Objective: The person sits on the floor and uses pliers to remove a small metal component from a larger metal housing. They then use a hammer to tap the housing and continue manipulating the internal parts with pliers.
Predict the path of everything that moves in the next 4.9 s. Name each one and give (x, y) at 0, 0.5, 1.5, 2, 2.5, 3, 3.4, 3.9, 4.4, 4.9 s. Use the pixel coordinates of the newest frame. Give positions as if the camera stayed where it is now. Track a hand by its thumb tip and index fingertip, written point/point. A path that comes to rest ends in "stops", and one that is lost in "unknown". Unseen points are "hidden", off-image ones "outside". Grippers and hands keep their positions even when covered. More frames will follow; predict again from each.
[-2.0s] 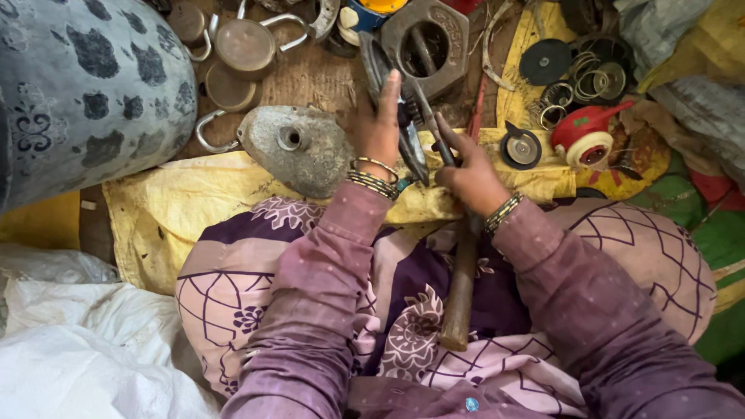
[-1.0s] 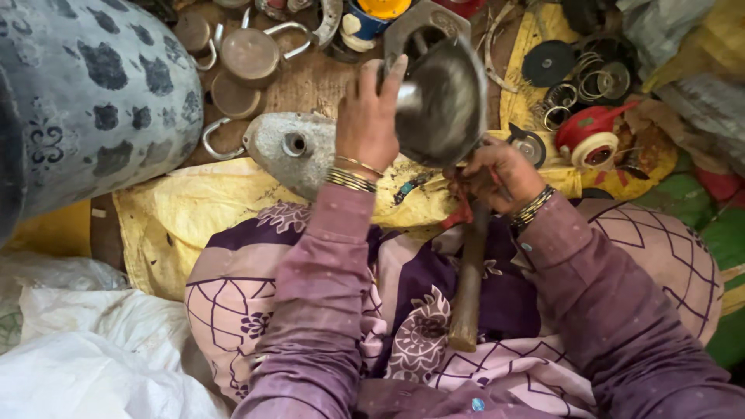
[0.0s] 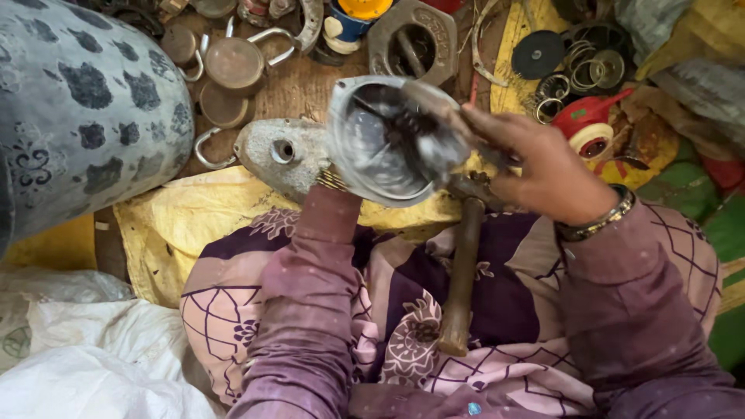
oval metal gear housing: (389, 140) (375, 118) (357, 120) (361, 122) (360, 125) (360, 126) (359, 125) (354, 125) (396, 129) (417, 139)
red-handled pliers: (471, 134) (467, 136) (447, 173) (442, 170) (441, 171) (440, 169) (440, 177) (449, 154) (497, 189) (497, 189)
left hand: (389, 110)/(388, 95) (360, 92)/(360, 78) (365, 99)/(359, 75) (369, 101)/(363, 76) (367, 100)/(362, 78) (367, 102)/(361, 81) (362, 103)/(358, 80) (324, 94)/(338, 85) (393, 101)/(391, 88) (407, 117)/(415, 99)
right hand: (492, 176)/(470, 111) (506, 177)/(471, 121) (515, 200)/(465, 158) (510, 201)/(460, 162) (510, 204)/(456, 163) (508, 199)/(458, 161) (481, 199)/(436, 159) (456, 183)/(437, 128) (470, 135)/(465, 129) (465, 146)/(465, 138)

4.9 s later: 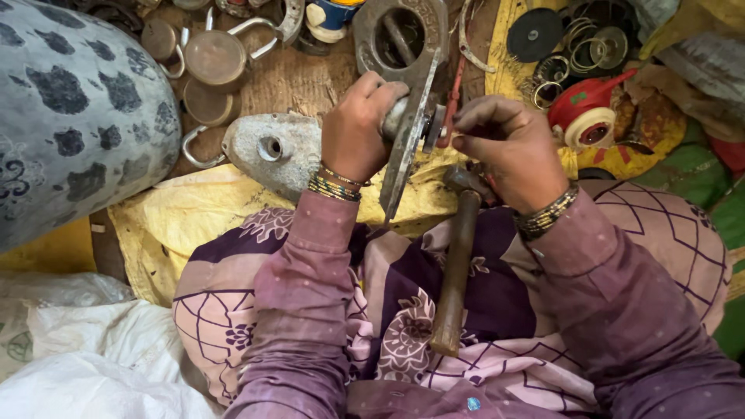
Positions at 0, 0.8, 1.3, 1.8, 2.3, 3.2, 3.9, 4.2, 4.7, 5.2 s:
oval metal gear housing: (409, 128) (410, 130) (410, 131) (411, 132) (413, 137) (387, 110) (406, 128) (410, 130) (403, 125) (409, 131)
left hand: (397, 105)/(404, 85) (402, 111)/(403, 88) (394, 108)/(403, 89) (391, 109)/(404, 90) (406, 119)/(407, 94) (378, 96)/(375, 72) (379, 105)/(396, 88) (384, 107)/(399, 89) (387, 104)/(392, 87) (385, 110)/(401, 90)
right hand: (458, 133)/(459, 125) (446, 133)/(449, 131) (450, 129)/(449, 131) (459, 115)/(446, 119) (435, 147)/(444, 114) (489, 96)/(449, 114) (553, 67)/(507, 80) (486, 93)/(461, 99) (583, 94)/(510, 111) (497, 89)/(478, 99)

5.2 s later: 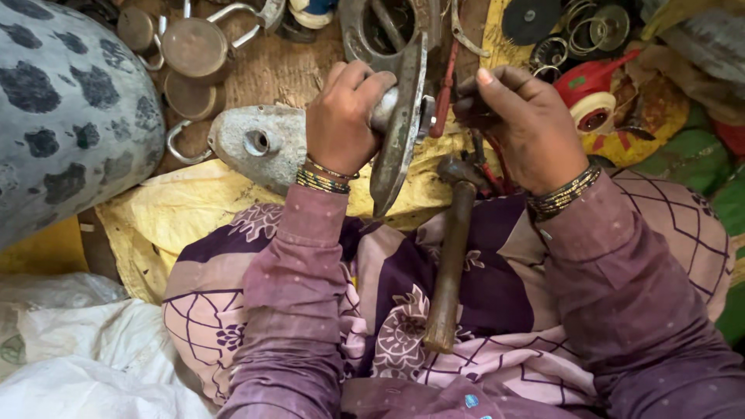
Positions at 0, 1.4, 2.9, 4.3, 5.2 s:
oval metal gear housing: (399, 121) (435, 70) (425, 69) (427, 67) (387, 103)
left hand: (373, 99)/(389, 78) (430, 126)/(427, 77) (332, 48)/(334, 35) (335, 68)/(332, 48) (284, 58)/(315, 48)
right hand: (490, 75)/(470, 86) (563, 33)/(475, 38) (541, 40)/(475, 30) (544, 49)/(490, 34) (411, 175)/(413, 138)

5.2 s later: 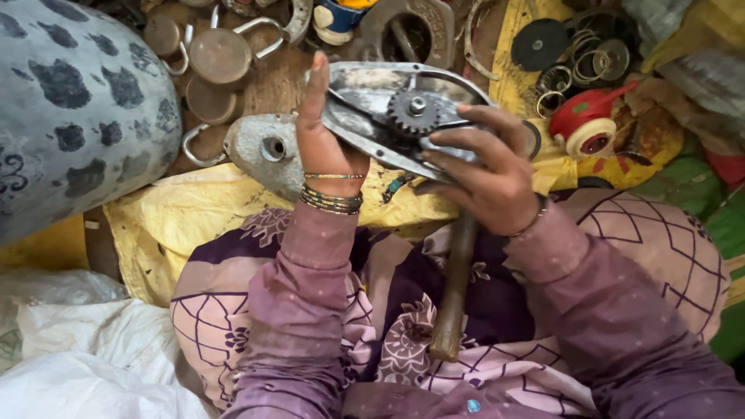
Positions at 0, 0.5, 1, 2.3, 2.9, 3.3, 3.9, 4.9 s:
oval metal gear housing: (405, 119) (379, 111) (406, 130) (423, 117) (426, 115) (420, 114) (432, 115) (410, 130)
left hand: (311, 72)/(339, 65) (349, 80)/(366, 52) (411, 86)/(418, 72) (441, 98)/(441, 80) (446, 98)/(445, 82) (438, 95)/(438, 79) (450, 102)/(449, 82) (419, 83)/(422, 68)
right hand: (425, 188)/(429, 152) (439, 135)/(448, 119) (437, 146)/(439, 150) (426, 169)/(434, 126) (424, 168)/(436, 119) (423, 166)/(439, 123) (421, 165)/(439, 123) (440, 145)/(441, 150)

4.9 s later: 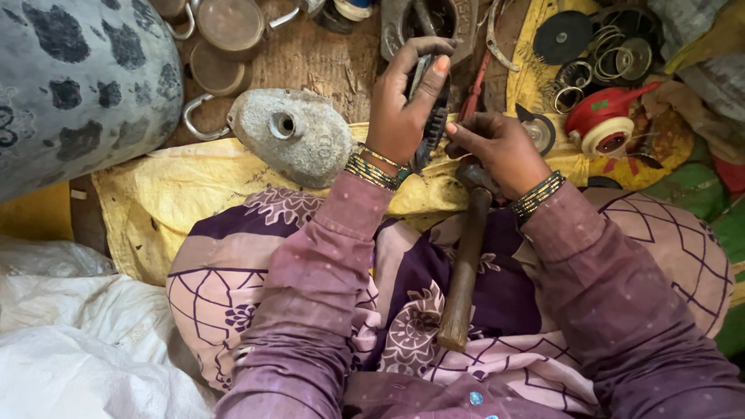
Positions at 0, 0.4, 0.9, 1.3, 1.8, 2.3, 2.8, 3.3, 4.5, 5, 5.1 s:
oval metal gear housing: (428, 111) (420, 108) (454, 96) (454, 97) (376, 83) (355, 76) (354, 75) (368, 83) (383, 78) stops
red-handled pliers: hidden hidden (501, 164) (501, 164) (495, 111) (513, 120) (469, 99) (418, 167) (412, 161) stops
left hand: (443, 61)/(445, 47) (429, 71)/(397, 71) (469, 122)/(449, 71) (461, 124)/(460, 68) (391, 94)/(349, 68) (370, 88)/(333, 37) (368, 89)/(333, 46) (386, 100)/(362, 46) (393, 106)/(377, 52) stops
right hand: (453, 131)/(452, 137) (451, 132)/(447, 133) (481, 118)/(478, 117) (521, 83)/(521, 86) (489, 138)/(510, 122) (509, 138)/(530, 134) (477, 122)/(467, 129) (426, 171)/(438, 197) (426, 160)/(427, 187) stops

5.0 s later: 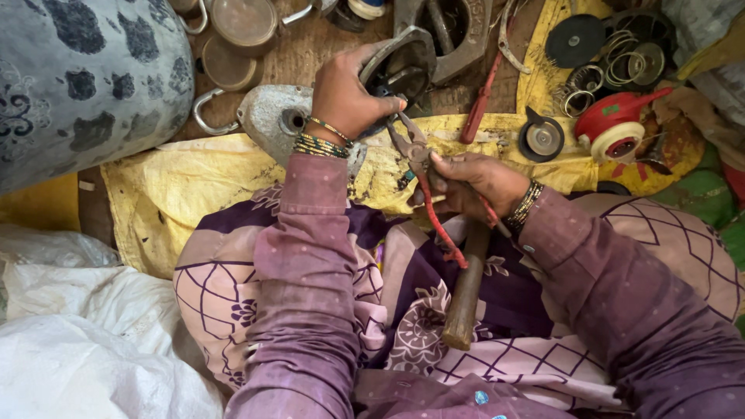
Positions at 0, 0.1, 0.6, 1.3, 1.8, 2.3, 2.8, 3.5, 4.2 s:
oval metal gear housing: (393, 76) (394, 76) (396, 75) (397, 75) (396, 75) (394, 72) (374, 79) (382, 79) (392, 76)
left hand: (403, 105)/(386, 49) (403, 105)/(387, 49) (405, 104)/(390, 48) (406, 104)/(392, 46) (405, 105)/(389, 49) (403, 100)/(384, 47) (390, 96)/(356, 55) (394, 103)/(378, 56) (398, 105)/(382, 55)
right hand: (436, 155)/(431, 182) (439, 155)/(436, 183) (433, 151)/(439, 184) (430, 155)/(436, 185) (427, 158)/(433, 186) (414, 182)/(422, 191) (435, 164)/(426, 170) (432, 163)/(418, 182) (433, 154)/(427, 181)

